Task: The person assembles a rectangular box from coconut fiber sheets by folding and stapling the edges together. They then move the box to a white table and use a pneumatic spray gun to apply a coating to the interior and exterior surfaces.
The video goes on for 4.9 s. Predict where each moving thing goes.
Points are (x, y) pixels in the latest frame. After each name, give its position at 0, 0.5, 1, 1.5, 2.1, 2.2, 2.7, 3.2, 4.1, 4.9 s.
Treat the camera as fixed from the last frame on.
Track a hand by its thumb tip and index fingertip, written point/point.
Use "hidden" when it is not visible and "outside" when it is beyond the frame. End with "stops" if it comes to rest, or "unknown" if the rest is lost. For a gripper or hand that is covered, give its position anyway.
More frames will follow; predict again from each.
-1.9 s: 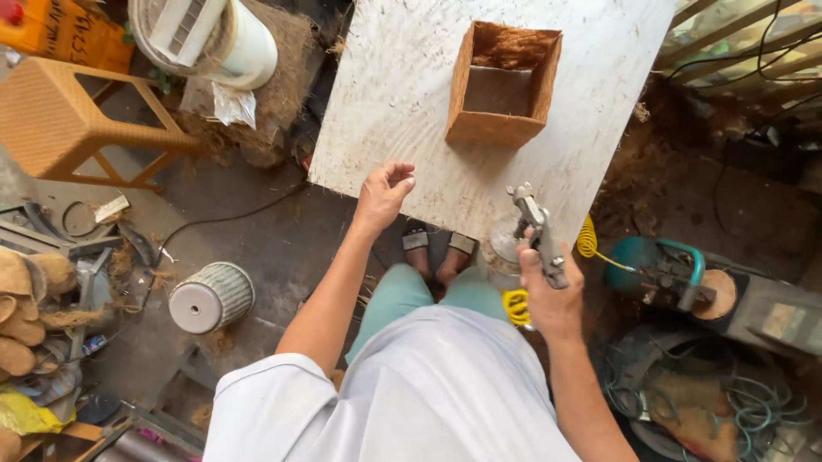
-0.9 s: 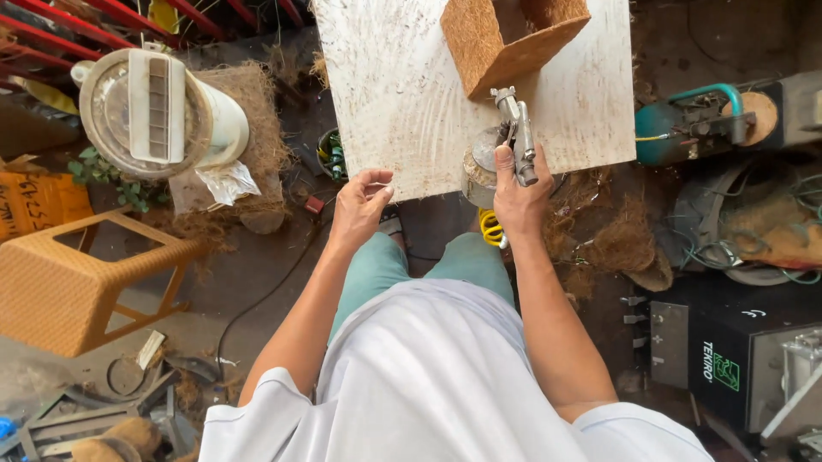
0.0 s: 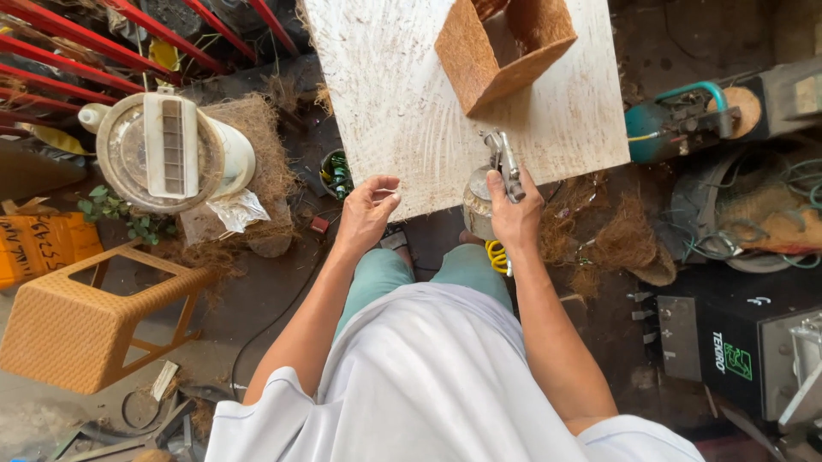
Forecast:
brown coconut fiber box: (503, 46) (503, 46) (503, 46) (503, 33) (502, 55) (503, 63) (489, 95) (496, 92) (503, 103) (509, 95)
metal pneumatic spray gun: (496, 180) (520, 158) (657, 148) (810, 42) (788, 42) (771, 44) (709, 77) outside outside outside
left hand: (400, 197)/(397, 181) (421, 172)/(419, 150) (490, 147)/(471, 113) (595, 39)/(564, 24) (570, 101)/(567, 91) (567, 117)/(563, 109) (526, 150)/(523, 120) (579, 54)/(552, 50) (583, 19)/outside (584, 16)/outside
right hand: (490, 169)/(506, 169) (516, 155)/(518, 158) (661, 151)/(657, 137) outside/(804, 37) (794, 42)/(780, 34) (774, 49)/(763, 39) (717, 80)/(705, 68) (752, 0)/(739, 1) outside outside

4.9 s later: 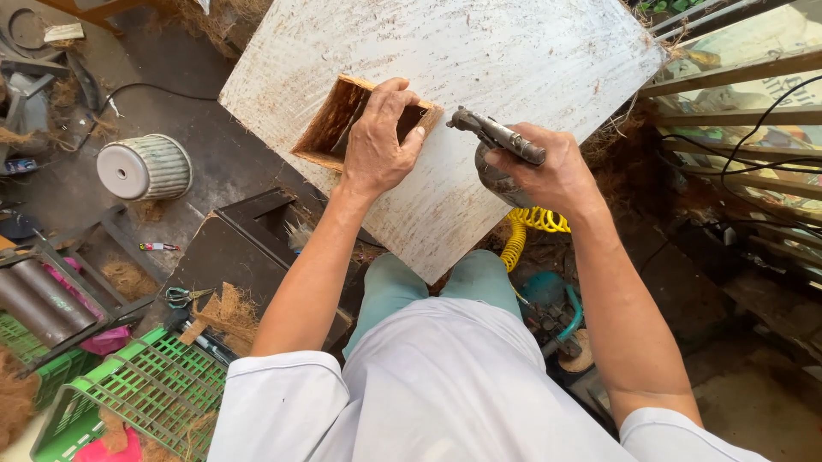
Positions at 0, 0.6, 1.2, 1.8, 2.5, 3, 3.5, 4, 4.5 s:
brown coconut fiber box: (361, 127) (363, 125) (357, 130) (352, 128) (349, 132) (350, 133) (346, 124) (336, 130) (345, 128)
metal pneumatic spray gun: (502, 151) (508, 151) (388, 217) (354, 206) (340, 211) (343, 246) (295, 220) (304, 199) (283, 188)
left hand: (416, 132)/(416, 104) (401, 128)/(400, 96) (298, 141)/(296, 127) (295, 138)/(298, 128) (296, 138)/(297, 128) (294, 142)/(294, 126) (294, 135)/(304, 117) (324, 98)/(346, 75) (323, 70)/(346, 74)
right hand: (488, 157)/(498, 152) (494, 160)/(499, 155) (378, 218)/(393, 211) (351, 199)/(363, 204) (333, 205)/(352, 208) (334, 250)/(347, 251) (291, 219)/(303, 221) (283, 194)/(338, 219) (266, 181)/(294, 200)

